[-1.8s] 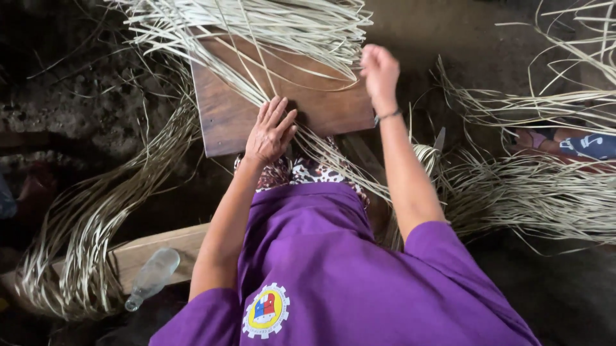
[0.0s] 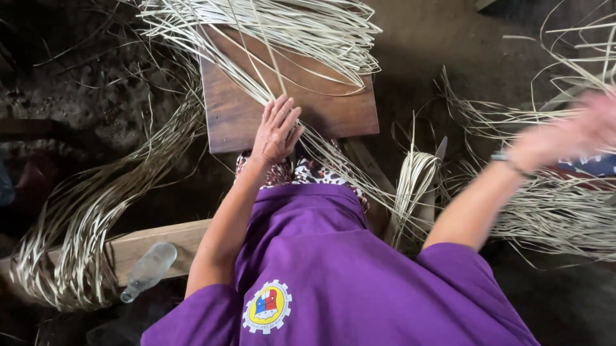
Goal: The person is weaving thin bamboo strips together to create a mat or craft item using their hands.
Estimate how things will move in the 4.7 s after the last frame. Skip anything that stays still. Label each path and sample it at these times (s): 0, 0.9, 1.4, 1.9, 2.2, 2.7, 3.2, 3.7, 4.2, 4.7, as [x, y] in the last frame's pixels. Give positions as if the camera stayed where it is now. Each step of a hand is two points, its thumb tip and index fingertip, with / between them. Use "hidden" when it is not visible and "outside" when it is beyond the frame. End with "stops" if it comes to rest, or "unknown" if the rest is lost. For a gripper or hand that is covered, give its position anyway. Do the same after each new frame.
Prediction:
long thin bamboo strip: hidden [248, 112] [248, 129] [293, 117] [295, 114] [295, 113] [296, 114] [298, 114] [297, 113] [290, 110]
left hand: [304, 125]/[300, 107] [82, 100]/[85, 105] [202, 105]/[201, 113] [291, 121]/[284, 108] [290, 119]/[289, 115] [289, 117]/[290, 116] [288, 118]/[290, 120] [288, 115]/[292, 117] stops
right hand: [608, 128]/[615, 103] [397, 122]/[396, 117] [325, 119]/[315, 121] [302, 115]/[302, 111] [300, 114]/[301, 111] [300, 111]/[299, 106] [301, 127]/[302, 124] [302, 128]/[303, 122] [298, 128]/[299, 127] [289, 111]/[290, 115]

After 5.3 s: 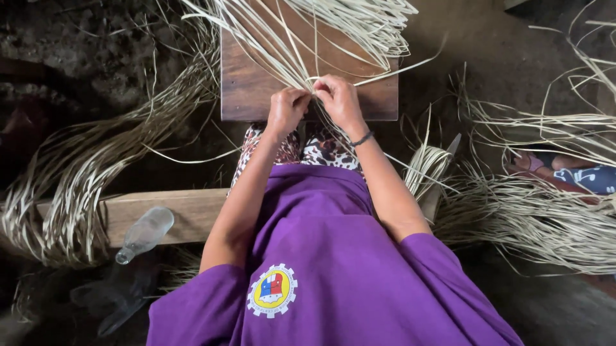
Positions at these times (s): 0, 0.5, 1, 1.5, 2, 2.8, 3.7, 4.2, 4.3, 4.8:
right hand: [316, 95]/[315, 90] [312, 94]/[309, 87] [309, 100]/[313, 94] [323, 99]/[326, 102] [317, 103]/[321, 109] [312, 87]/[312, 81] [317, 109]/[325, 107] [319, 105]/[328, 106] [318, 102]/[326, 105] [305, 87]/[305, 85]

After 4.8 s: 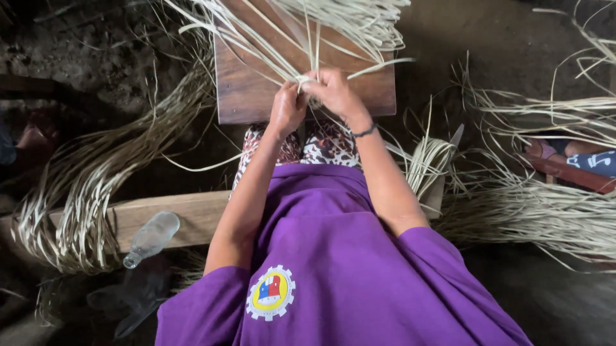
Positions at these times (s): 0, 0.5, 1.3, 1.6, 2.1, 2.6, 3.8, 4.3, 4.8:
partly woven bunch of bamboo strips: [303, 85] [308, 86] [306, 84] [307, 83] [307, 84] [314, 88] [309, 88] [311, 94] [312, 94]
right hand: [301, 86]/[301, 84] [319, 76]/[323, 80] [315, 82]/[322, 84] [315, 83]/[317, 80] [318, 86]/[318, 80] [318, 101]/[323, 93] [315, 91]/[316, 86] [313, 125]/[311, 121] [318, 125]/[329, 121]

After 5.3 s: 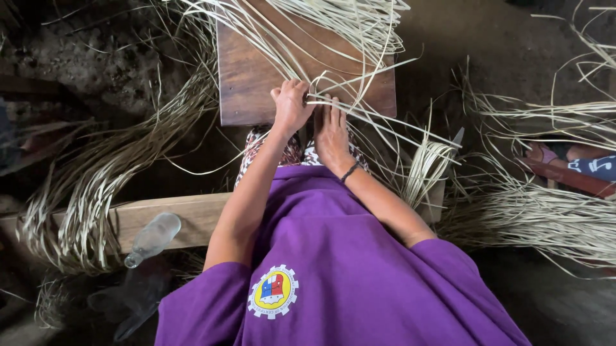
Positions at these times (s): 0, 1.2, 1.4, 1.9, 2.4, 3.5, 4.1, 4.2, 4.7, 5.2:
left hand: [315, 101]/[310, 94] [307, 96]/[299, 94] [306, 94]/[298, 98] [304, 94]/[299, 97] [304, 95]/[297, 96] [303, 98]/[297, 98] [308, 96]/[301, 96] [308, 96]/[301, 95] [308, 98]/[297, 98] [306, 96]/[295, 100]
right hand: [316, 124]/[319, 103] [320, 119]/[320, 97] [319, 119]/[319, 98] [304, 109]/[297, 106] [305, 113]/[308, 110] [305, 104]/[308, 102] [455, 156]/[474, 147] [446, 177]/[481, 163] [328, 94]/[332, 73] [307, 115]/[314, 94]

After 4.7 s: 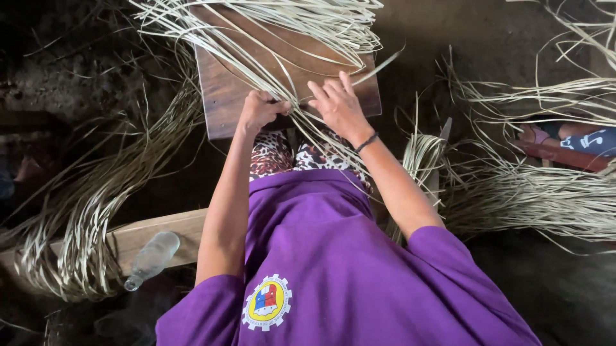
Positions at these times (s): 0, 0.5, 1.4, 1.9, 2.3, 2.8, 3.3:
long thin bamboo strip: hidden hidden hidden [303, 27] [296, 29] [283, 43] [275, 50]
left hand: [290, 107]/[279, 108] [288, 104]/[278, 109] [291, 106]/[280, 108] [269, 98]/[265, 100] [257, 104]/[256, 107] [336, 82]/[333, 81] [285, 78]/[289, 80]
right hand: [309, 101]/[310, 80] [290, 123]/[295, 102] [356, 73]/[352, 68] [361, 64]/[363, 65] [356, 73]/[347, 67] [347, 92]/[338, 90] [334, 115]/[328, 114]

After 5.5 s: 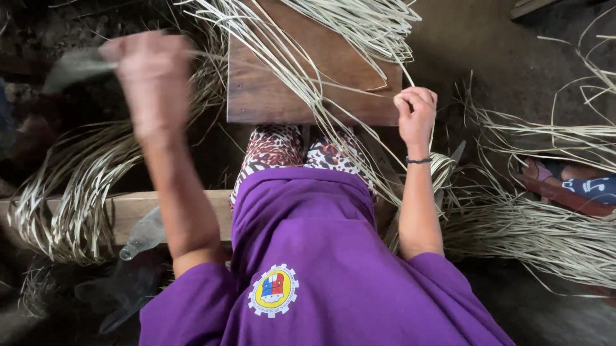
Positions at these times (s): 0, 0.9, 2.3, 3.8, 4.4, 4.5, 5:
long thin bamboo strip: [337, 86] [317, 101] [314, 100] hidden hidden hidden hidden
left hand: [172, 49]/[178, 50] [310, 105]/[311, 104] [310, 104]/[309, 103] [311, 108]/[310, 105] [304, 105]/[309, 105] [304, 106]/[309, 105] [312, 105]/[314, 101]
right hand: [396, 100]/[395, 98] [320, 99]/[323, 96] [315, 108]/[313, 102] [311, 106]/[320, 100] [312, 102]/[318, 98] stops

